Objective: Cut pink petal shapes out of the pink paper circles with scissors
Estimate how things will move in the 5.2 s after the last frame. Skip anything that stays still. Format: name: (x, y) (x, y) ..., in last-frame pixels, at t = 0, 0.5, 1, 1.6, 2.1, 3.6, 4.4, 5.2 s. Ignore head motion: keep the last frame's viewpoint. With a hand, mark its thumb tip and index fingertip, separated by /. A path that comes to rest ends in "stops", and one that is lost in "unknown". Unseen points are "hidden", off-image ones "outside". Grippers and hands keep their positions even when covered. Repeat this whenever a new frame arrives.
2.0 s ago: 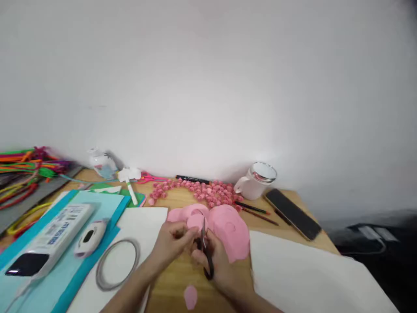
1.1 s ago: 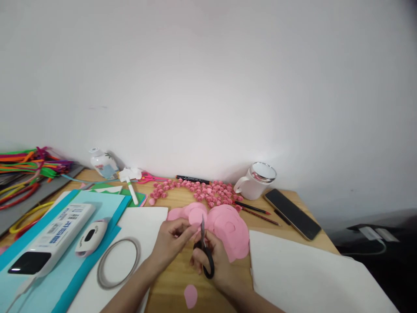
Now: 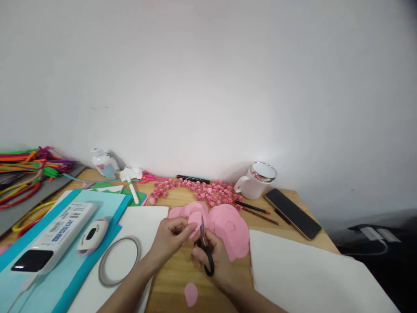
pink paper spiral: (196, 217) (194, 220) (196, 217) (197, 217) (196, 219) (199, 221) (192, 221) (190, 225)
left hand: (196, 224)/(184, 241) (188, 217)/(183, 234) (199, 225)/(190, 242) (198, 226)/(189, 239) (194, 222)/(190, 233) (195, 225)/(190, 238) (189, 221)/(186, 230) (187, 244)/(180, 248)
right hand: (190, 252)/(197, 247) (191, 252)/(197, 246) (188, 253)/(193, 247) (190, 254)/(196, 242) (193, 255)/(196, 247) (186, 258)/(193, 246) (185, 263)/(192, 251) (190, 242)/(200, 242)

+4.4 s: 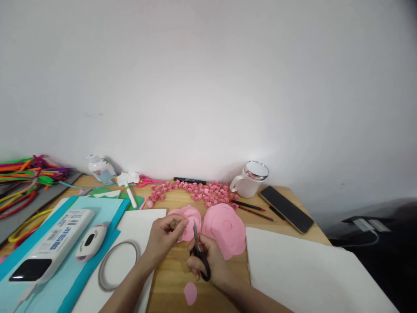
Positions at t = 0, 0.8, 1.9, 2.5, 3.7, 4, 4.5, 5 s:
black-handled scissors: (197, 249) (205, 242) (229, 198) (245, 224) (209, 234) (195, 249) (201, 246) (200, 246)
pink paper spiral: (190, 222) (187, 226) (220, 240) (219, 236) (225, 224) stops
pink paper circle: hidden hidden (188, 222) (188, 221) (181, 207) (174, 208) (183, 218) (183, 220)
small round pink paper cutout: hidden (183, 246) (183, 258) stops
left hand: (187, 222)/(184, 231) (185, 244)/(178, 249) (184, 238)/(182, 223) (184, 227)/(181, 226) (183, 215)/(182, 227) (176, 216)/(176, 234) (192, 226)/(190, 231) (191, 228)/(187, 234)
right hand: (184, 263)/(191, 251) (188, 242)/(198, 242) (229, 194)/(220, 191) (235, 215)/(235, 218) (195, 235)/(202, 227) (179, 264)/(188, 251) (184, 256)/(193, 243) (185, 257)/(195, 248)

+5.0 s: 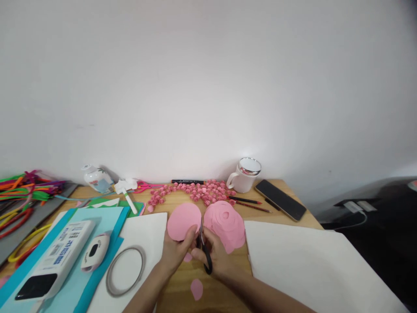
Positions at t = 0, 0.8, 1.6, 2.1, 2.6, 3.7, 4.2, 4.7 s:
left hand: (193, 228)/(189, 234) (193, 228)/(189, 230) (195, 229)/(191, 221) (194, 226)/(188, 239) (196, 229)/(192, 247) (192, 223)/(185, 246) (196, 230)/(191, 240) (194, 228)/(184, 243)

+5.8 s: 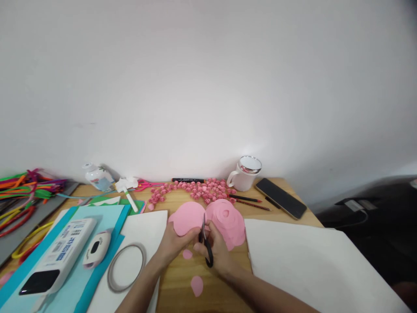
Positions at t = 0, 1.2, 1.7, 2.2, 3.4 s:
left hand: (197, 228)/(195, 232) (197, 221)/(188, 243) (197, 223)/(186, 244) (195, 219)/(189, 241) (194, 221)/(185, 241)
right hand: (190, 249)/(200, 232) (190, 241)/(197, 228) (190, 241)/(199, 224) (195, 232)/(197, 230) (200, 229)/(199, 228)

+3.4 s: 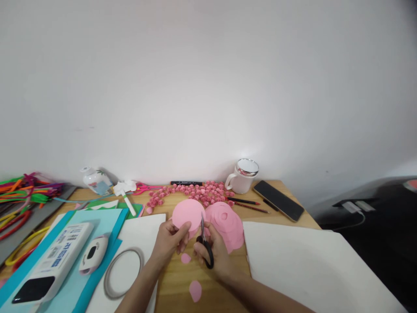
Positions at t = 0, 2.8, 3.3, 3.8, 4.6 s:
right hand: (198, 232)/(198, 231) (196, 235)/(196, 233) (188, 249)/(199, 231) (195, 236)/(196, 231) (189, 248)/(197, 228)

